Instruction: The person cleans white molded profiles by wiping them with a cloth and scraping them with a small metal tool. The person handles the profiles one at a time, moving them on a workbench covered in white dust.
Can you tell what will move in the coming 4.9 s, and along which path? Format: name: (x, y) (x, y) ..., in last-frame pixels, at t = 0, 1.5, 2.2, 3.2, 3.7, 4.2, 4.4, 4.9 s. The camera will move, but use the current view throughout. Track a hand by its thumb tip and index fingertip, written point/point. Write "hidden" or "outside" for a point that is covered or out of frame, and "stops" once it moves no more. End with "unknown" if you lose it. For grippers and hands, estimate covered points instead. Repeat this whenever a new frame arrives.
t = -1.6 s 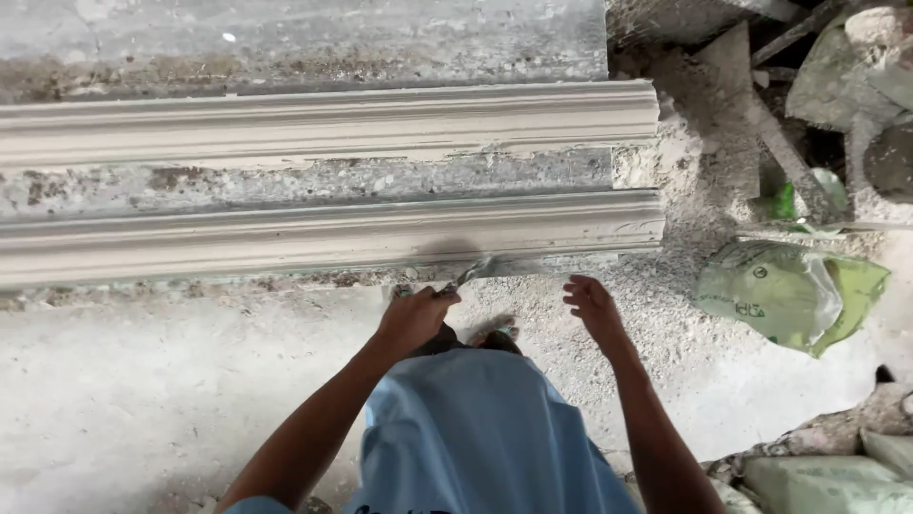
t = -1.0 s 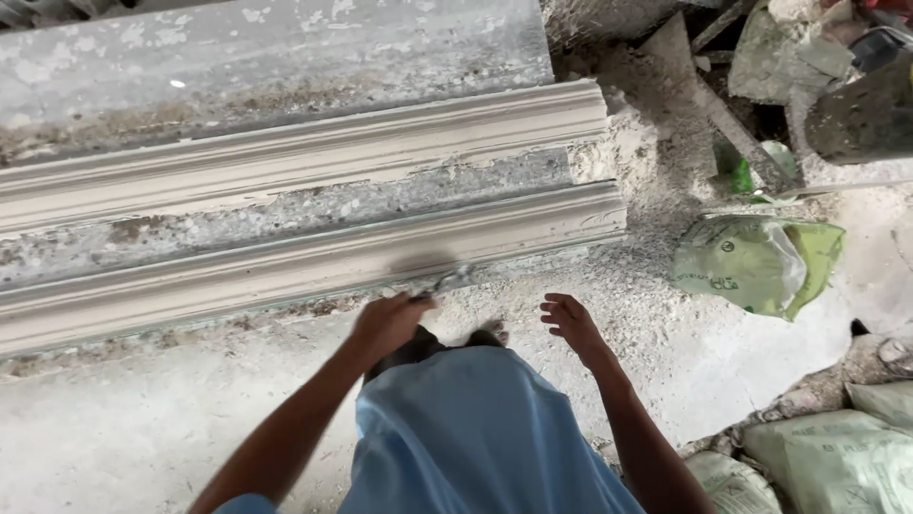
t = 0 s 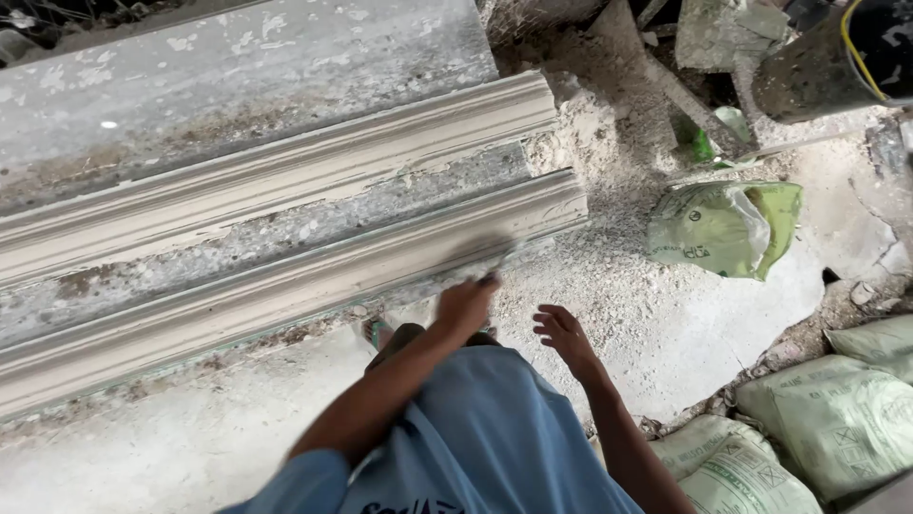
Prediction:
small metal scraper with dark handle: (492, 271) (510, 204) (525, 194) (404, 385) outside outside outside outside
long white molded plaster profile: (297, 288) (326, 290) (348, 293) (121, 252) stops
left hand: (483, 299)/(499, 281) (507, 214)/(520, 187) (509, 222)/(509, 197) (416, 410)/(394, 381) outside outside outside outside
right hand: (547, 315)/(540, 308) (612, 249)/(586, 235) (609, 233)/(592, 235) (546, 297)/(551, 305) (242, 440)/(244, 426) outside/(11, 502) outside outside

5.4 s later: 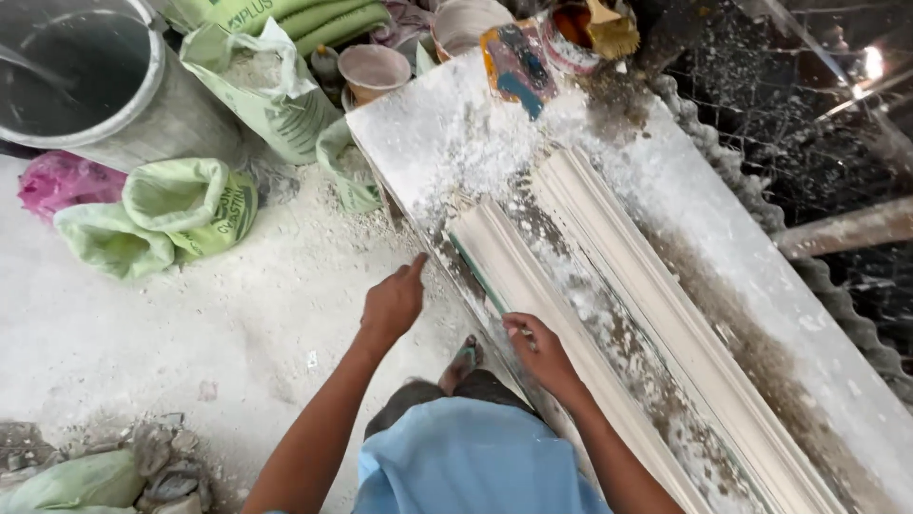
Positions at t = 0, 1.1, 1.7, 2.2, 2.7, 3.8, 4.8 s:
small metal scraper with dark handle: hidden (441, 208) (447, 207) (420, 215) (416, 216) (416, 213) (440, 206)
left hand: (417, 278)/(419, 253) (433, 219)/(436, 212) (433, 215)/(440, 209) (418, 222)/(415, 222) (409, 223)/(407, 218) (405, 221)/(406, 213) (429, 218)/(444, 203)
right hand: (508, 330)/(504, 318) (460, 212)/(485, 183) (465, 198)/(470, 184) (452, 184)/(459, 183) (461, 188)/(458, 185) (464, 224)/(468, 216) (480, 199)/(488, 193)

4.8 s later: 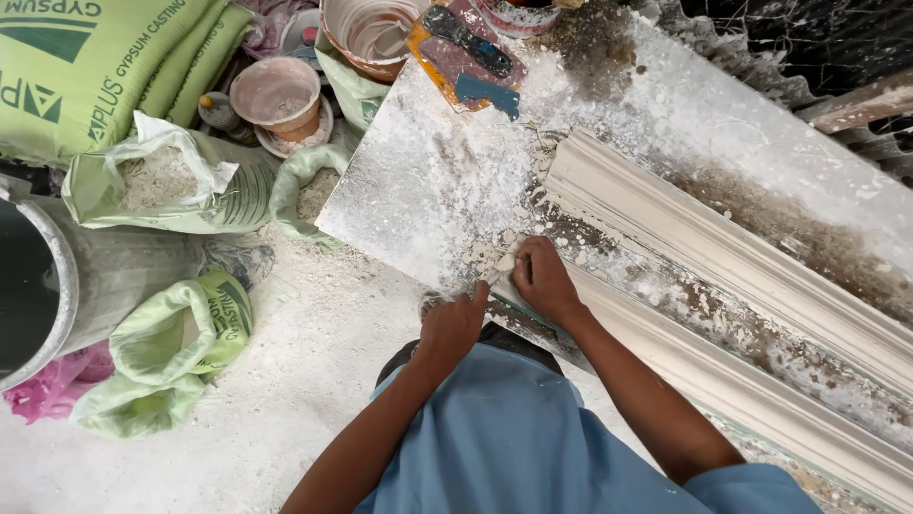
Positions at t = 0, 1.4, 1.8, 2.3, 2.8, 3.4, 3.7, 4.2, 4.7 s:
small metal scraper with dark handle: (475, 290) (487, 287) (494, 281) (506, 270) (492, 280) (512, 265) (508, 270) (500, 277) hidden
left hand: (473, 310)/(477, 284) (478, 304)/(482, 283) (483, 299)/(488, 278) (498, 292)/(496, 279) (488, 298)/(489, 280) (505, 285)/(504, 279) (502, 286)/(503, 271) (493, 297)/(492, 277) (507, 288)/(507, 276)
right hand: (516, 265)/(522, 256) (520, 264)/(525, 265) (525, 256)/(525, 254) (524, 256)/(524, 253) (525, 260)/(523, 253) stops

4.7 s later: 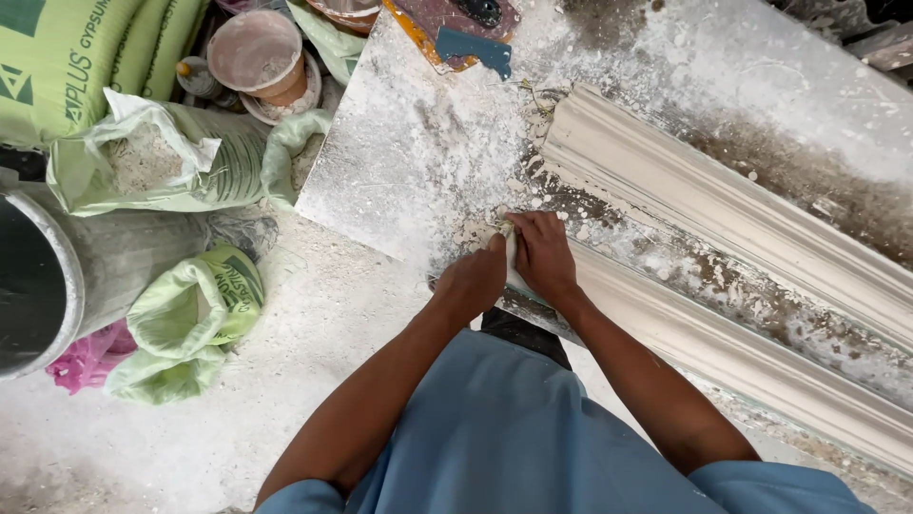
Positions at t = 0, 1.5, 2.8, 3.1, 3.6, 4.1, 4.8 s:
small metal scraper with dark handle: hidden (477, 249) (475, 236) (480, 232) (481, 242) (481, 250) (497, 250)
left hand: (492, 269)/(493, 256) (470, 272)/(470, 255) (466, 249)/(482, 226) (479, 240)/(498, 218) (503, 226)/(502, 217) (477, 280)/(471, 252) (488, 280)/(490, 253)
right hand: (518, 236)/(507, 217) (506, 249)/(521, 259) (517, 253)/(530, 260) (518, 251)/(529, 254) (516, 249)/(528, 255) (509, 240)/(522, 241) (523, 229)/(523, 225)

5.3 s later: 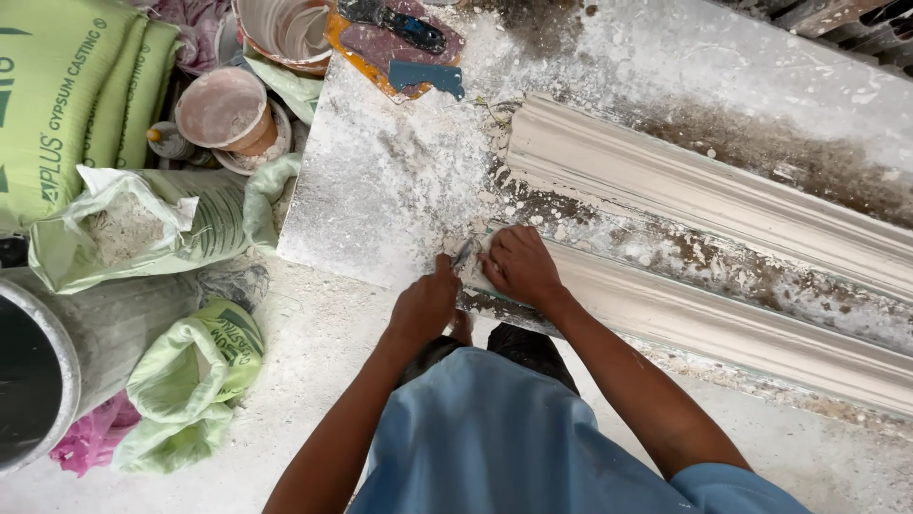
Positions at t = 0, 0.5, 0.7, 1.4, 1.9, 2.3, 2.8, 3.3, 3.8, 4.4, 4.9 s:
small metal scraper with dark handle: (456, 261) (463, 260) (465, 258) (461, 272) (459, 282) (456, 279) (468, 286) (457, 292) (480, 267) (491, 238) (490, 187)
left hand: (455, 279)/(444, 267) (455, 276)/(457, 257) (455, 277)/(461, 256) (484, 247)/(479, 241) (462, 310)/(447, 292) (451, 296)/(443, 287) (478, 298)/(472, 291) (450, 319)/(447, 303) (473, 297)/(471, 283) (483, 255)/(481, 250) (494, 207)/(483, 199)
right hand: (482, 260)/(498, 256) (494, 264)/(502, 264) (498, 261)/(505, 262) (501, 262)/(506, 263) (499, 255)/(507, 257) (499, 252)/(508, 255) (499, 250)/(505, 246) (502, 249)/(511, 252) (508, 261)/(511, 256) (528, 265)/(540, 270) (611, 268)/(608, 268)

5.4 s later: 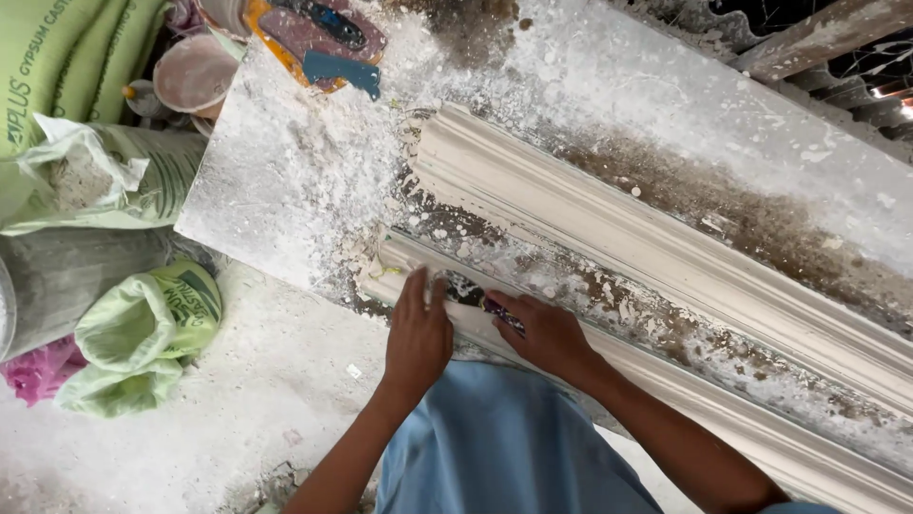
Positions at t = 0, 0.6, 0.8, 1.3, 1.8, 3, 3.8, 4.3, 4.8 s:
small metal scraper with dark handle: (482, 300) (481, 279) (511, 300) (495, 294) (498, 296) (459, 286) (439, 259) (390, 213) (378, 205)
left hand: (445, 309)/(434, 275) (449, 291)/(451, 272) (474, 312)/(475, 290) (459, 301)/(461, 281) (460, 302)/(460, 287) (425, 288)/(427, 271) (421, 285)/(416, 258) (387, 232)/(381, 228) (373, 209)/(387, 202)
right hand: (497, 328)/(490, 293) (501, 301)/(488, 272) (527, 314)/(514, 288) (510, 313)/(496, 283) (514, 315)/(500, 283) (476, 306)/(468, 275) (448, 287)/(454, 258) (424, 312)/(433, 279) (347, 318)/(353, 323)

